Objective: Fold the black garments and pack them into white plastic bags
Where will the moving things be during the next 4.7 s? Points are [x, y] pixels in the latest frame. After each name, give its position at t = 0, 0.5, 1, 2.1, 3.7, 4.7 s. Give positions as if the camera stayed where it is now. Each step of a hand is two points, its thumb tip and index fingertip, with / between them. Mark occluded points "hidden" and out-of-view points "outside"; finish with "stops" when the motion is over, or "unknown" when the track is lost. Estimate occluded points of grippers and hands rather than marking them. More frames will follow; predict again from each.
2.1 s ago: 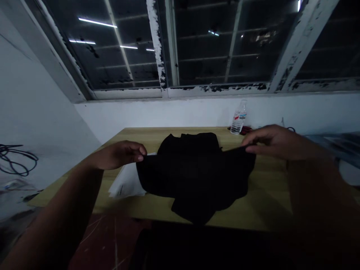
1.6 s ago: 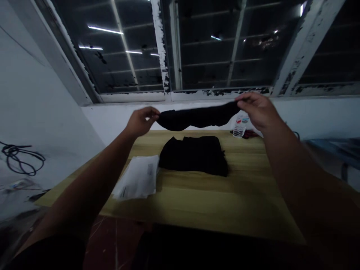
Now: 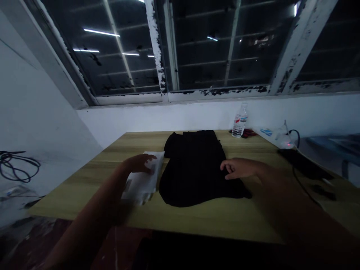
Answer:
black garment: [197, 181] [202, 182] [202, 180] [198, 178] [209, 174] [214, 172]
left hand: [152, 173]/[155, 159] [177, 159]/[175, 159] [172, 155]/[170, 157] [166, 170]/[169, 164] [180, 169]/[187, 157] [197, 189]/[205, 180]
right hand: [226, 177]/[222, 172] [222, 157]/[218, 151] [229, 150]/[230, 149] [226, 183]/[229, 179] [226, 169]/[224, 159] [225, 159]/[224, 148]

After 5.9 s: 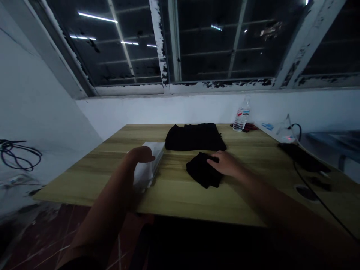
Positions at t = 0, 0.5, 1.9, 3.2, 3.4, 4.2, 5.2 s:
black garment: [204, 170] [206, 186] [195, 186] [189, 181] [188, 176] [187, 172] [194, 160]
white translucent plastic bag: [148, 163] [190, 154] [193, 156] [185, 162] [185, 162] [186, 161] [194, 159]
left hand: [154, 159]/[148, 161] [188, 165]/[188, 166] [184, 168]/[190, 165] [190, 165]/[199, 163] [190, 165]/[199, 163] [194, 169]/[204, 166] [192, 160]/[202, 157]
right hand: [207, 159]/[208, 158] [204, 170]/[201, 165] [198, 178]/[194, 169] [196, 202]/[189, 192] [188, 203]/[184, 183] [186, 196]/[185, 176] [189, 187]/[188, 168]

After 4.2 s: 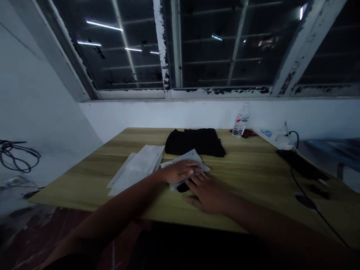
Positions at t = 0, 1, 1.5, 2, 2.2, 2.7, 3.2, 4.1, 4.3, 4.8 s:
black garment: [187, 177] [194, 165] [197, 166] [200, 165] [200, 165] [197, 161] [201, 177] [243, 163] [241, 159] [242, 158]
white translucent plastic bag: [186, 166] [194, 163] [197, 165] [201, 162] [201, 163] [198, 160] [202, 177] [244, 163] [241, 159] [245, 156]
left hand: [193, 174]/[203, 171] [192, 165]/[202, 162] [188, 184]/[191, 177] [190, 175]/[191, 180] [191, 174]/[193, 179] [181, 160]/[179, 162] [181, 167]/[183, 169] [167, 153]/[171, 145] [168, 152]/[172, 148] [167, 150]/[169, 149]
right hand: [185, 201]/[184, 181] [188, 193]/[188, 173] [200, 179]/[198, 179] [197, 178]/[197, 179] [199, 174]/[199, 176] [216, 164]/[216, 165] [206, 188]/[195, 175] [234, 160]/[241, 157] [233, 155]/[237, 150] [227, 152]/[221, 149]

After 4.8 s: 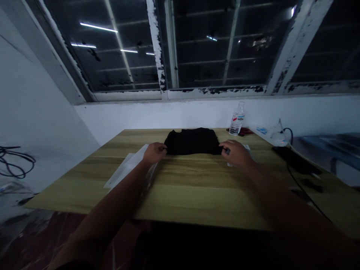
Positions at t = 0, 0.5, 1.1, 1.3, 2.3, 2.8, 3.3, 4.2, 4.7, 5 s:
black garment: [192, 143] [195, 184] [194, 172] [197, 182] [197, 170] [195, 172] [194, 168] [203, 171] [187, 176] [189, 175]
left hand: [164, 151]/[166, 150] [167, 159]/[162, 163] [161, 152]/[159, 152] [156, 156]/[159, 158] [163, 153]/[159, 157] [163, 156]/[163, 148] [162, 154]/[159, 154] [187, 178]/[192, 172] [154, 147]/[149, 150] [161, 156]/[155, 158]
right hand: [223, 151]/[218, 148] [219, 156]/[214, 150] [228, 153]/[230, 153] [232, 163]/[233, 166] [220, 153]/[221, 155] [221, 173]/[215, 160] unknown

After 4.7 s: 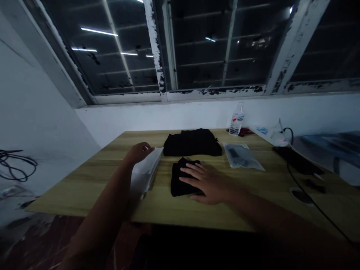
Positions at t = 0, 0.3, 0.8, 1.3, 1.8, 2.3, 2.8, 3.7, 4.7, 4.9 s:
black garment: [187, 178] [189, 177] [191, 172] [195, 190] [203, 200] [198, 201] [191, 194] [188, 189] [189, 198] [187, 194]
white translucent plastic bag: [146, 168] [146, 168] [147, 169] [146, 170] [189, 162] [193, 164] [196, 164] [189, 162] [189, 170] [187, 169]
left hand: [154, 148]/[149, 152] [161, 157]/[155, 160] [160, 158]/[153, 160] [153, 160]/[153, 161] [180, 167]/[180, 163] [183, 175]/[184, 175] [183, 173]/[188, 174] [177, 174]/[184, 171] [186, 168]/[190, 172] [190, 175]/[198, 172]
right hand: [192, 198]/[180, 179] [194, 191]/[184, 180] [196, 167]/[191, 156] [196, 201]/[191, 201] [198, 182]/[197, 181] [195, 185]/[187, 186] [191, 189]/[187, 180] [192, 185]/[190, 174] [196, 221]/[185, 191] [194, 211]/[185, 189]

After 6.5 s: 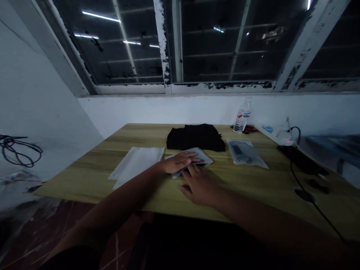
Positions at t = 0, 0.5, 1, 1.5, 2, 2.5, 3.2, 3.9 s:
black garment: [191, 163] [191, 160] [195, 157] [189, 150] [211, 194] [228, 176] [242, 161] [239, 161]
white translucent plastic bag: [190, 160] [191, 158] [195, 155] [189, 150] [211, 194] [228, 176] [242, 161] [239, 161]
left hand: [191, 162]/[200, 161] [179, 174]/[187, 159] [185, 166]/[186, 168] [171, 146]/[166, 148] [187, 164]/[186, 167] [182, 155]/[183, 153] [171, 150]/[173, 146] [169, 149]/[171, 147]
right hand: [180, 188]/[183, 174] [189, 174]/[186, 173] [188, 166]/[187, 169] [209, 156]/[209, 156] [191, 180]/[190, 174] unknown

